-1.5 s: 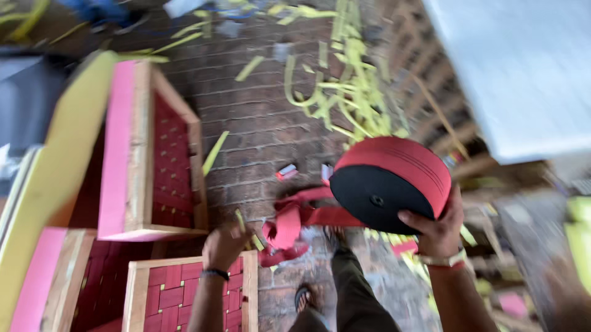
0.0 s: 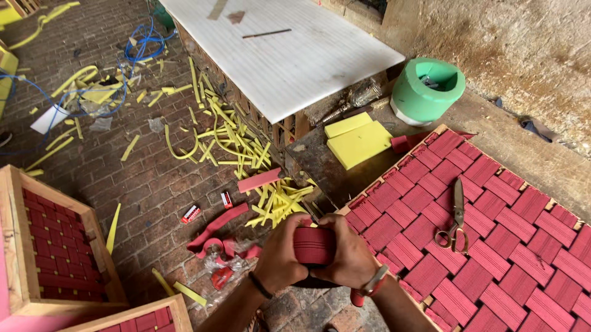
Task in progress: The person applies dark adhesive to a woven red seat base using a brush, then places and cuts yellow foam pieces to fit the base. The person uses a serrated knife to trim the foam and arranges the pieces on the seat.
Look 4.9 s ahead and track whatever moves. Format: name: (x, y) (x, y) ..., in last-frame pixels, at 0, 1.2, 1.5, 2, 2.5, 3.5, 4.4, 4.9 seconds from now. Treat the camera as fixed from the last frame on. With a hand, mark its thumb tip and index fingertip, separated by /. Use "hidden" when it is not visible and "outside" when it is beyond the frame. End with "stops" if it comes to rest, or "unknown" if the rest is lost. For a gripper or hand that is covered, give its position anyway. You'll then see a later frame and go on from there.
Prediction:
roll of red webbing: (314, 247) (194, 258) (180, 237) (210, 211) (203, 216) (209, 207) (210, 208) (200, 162)
left hand: (304, 263)/(305, 217) (173, 281)/(155, 233) (136, 279)/(109, 234) (190, 251)/(164, 220) (186, 253)/(167, 218) (197, 233)/(182, 200) (210, 223)/(187, 188) (228, 223)/(223, 198)
right hand: (309, 270)/(319, 219) (245, 275)/(235, 218) (217, 262)/(220, 210) (227, 226)/(219, 187) (221, 229)/(203, 189) (220, 223)/(209, 178) (224, 219)/(204, 185) (236, 193)/(229, 160)

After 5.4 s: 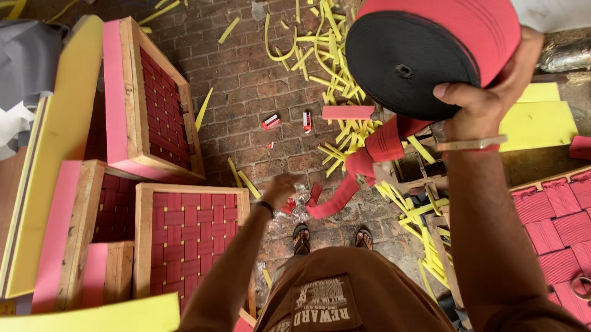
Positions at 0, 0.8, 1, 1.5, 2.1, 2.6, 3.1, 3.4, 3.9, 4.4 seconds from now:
roll of red webbing: (429, 55) (508, 62) (519, 66) (445, 106) (366, 104) (352, 130) (373, 114) (388, 99) (417, 71) (377, 132)
left hand: (306, 186)/(297, 164) (322, 181)/(319, 175) (282, 163)/(273, 160) (320, 136)/(301, 101) (320, 145)/(325, 97) (330, 156)/(307, 107) (327, 147)/(327, 103) (375, 167)/(380, 154) (371, 162)/(379, 153) (349, 154)/(348, 99)
right hand: (438, 92)/(485, 46) (529, 101)/outside (559, 112)/(584, 67) (455, 143)/(502, 87) (381, 144)/(417, 87) (367, 149)/(383, 110) (391, 149)/(425, 91) (400, 130)/(440, 92) (428, 114)/(478, 78) (387, 158)/(404, 109)

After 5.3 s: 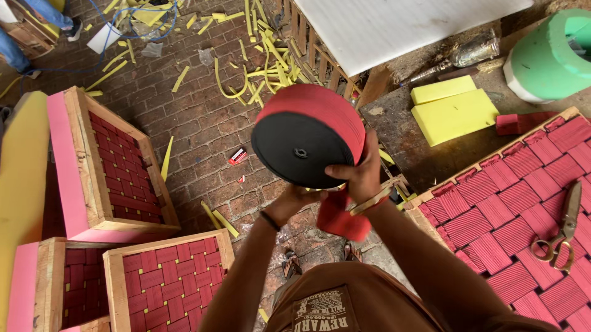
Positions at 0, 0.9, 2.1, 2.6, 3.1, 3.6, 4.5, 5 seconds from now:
roll of red webbing: (307, 136) (290, 142) (198, 113) (192, 66) (212, 9) (254, 29) (413, 75) hidden
left hand: (318, 188)/(311, 159) (249, 173)/(244, 128) (178, 129)/(152, 103) (167, 100)/(147, 65) (190, 49)/(170, 22) (227, 43)/(238, 21) (251, 77)/(252, 80) (194, 75)/(196, 77)
right hand: (323, 173)/(347, 133) (319, 170)/(331, 126) (339, 134)/(351, 115) (225, 85)/(223, 39) (225, 36)/(235, 1) (261, 36)/(274, 5) (407, 83)/(407, 86) (308, 76)/(310, 81)

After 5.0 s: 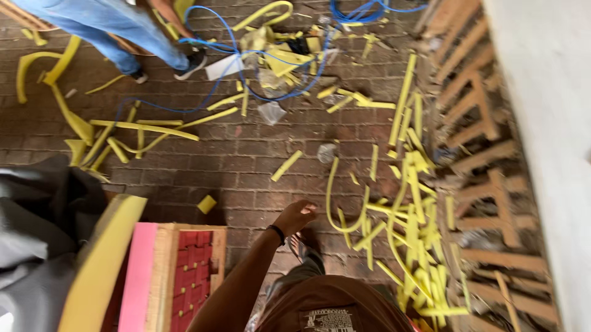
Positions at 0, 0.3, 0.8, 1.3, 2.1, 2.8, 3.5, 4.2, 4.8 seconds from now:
left hand: (315, 217)/(314, 207) (256, 187)/(257, 182) (151, 153)/(151, 152) outside outside outside outside outside outside
right hand: (464, 290)/(461, 289) (409, 199)/(409, 199) (242, 85)/(243, 85) (61, 63)/(63, 66) outside outside outside outside outside

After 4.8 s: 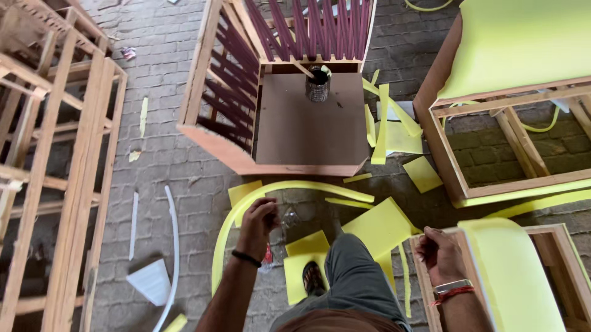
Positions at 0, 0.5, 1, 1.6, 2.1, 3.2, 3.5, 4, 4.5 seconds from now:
adhesive can with wooden stick: (318, 83) (318, 83) (317, 87) (316, 118) (311, 134) outside outside outside hidden
left hand: (270, 206)/(273, 202) (285, 133)/(287, 134) (274, 162)/(278, 162) (308, 163)/(315, 169) (305, 161)/(307, 165) (394, 310)/(380, 314) outside outside outside
right hand: (429, 229)/(427, 233) (363, 134)/(365, 143) (331, 99)/(339, 96) (322, 153)/(321, 160) (346, 189)/(342, 192) outside outside outside outside

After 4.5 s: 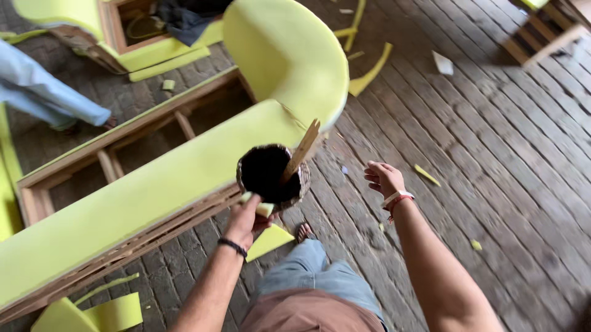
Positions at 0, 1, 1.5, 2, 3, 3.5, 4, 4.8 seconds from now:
adhesive can with wooden stick: (272, 177) (208, 269) outside outside outside outside outside outside
wooden sofa frame with curved yellow foam backrest: (175, 184) (202, 182) (207, 243) outside outside (193, 255) stops
left hand: (259, 195)/(266, 201) (213, 297)/(223, 294) outside outside outside outside outside (476, 207)/(472, 214)
right hand: (370, 159)/(367, 162) (334, 141)/(334, 141) (352, 233)/(350, 231) outside outside outside outside outside

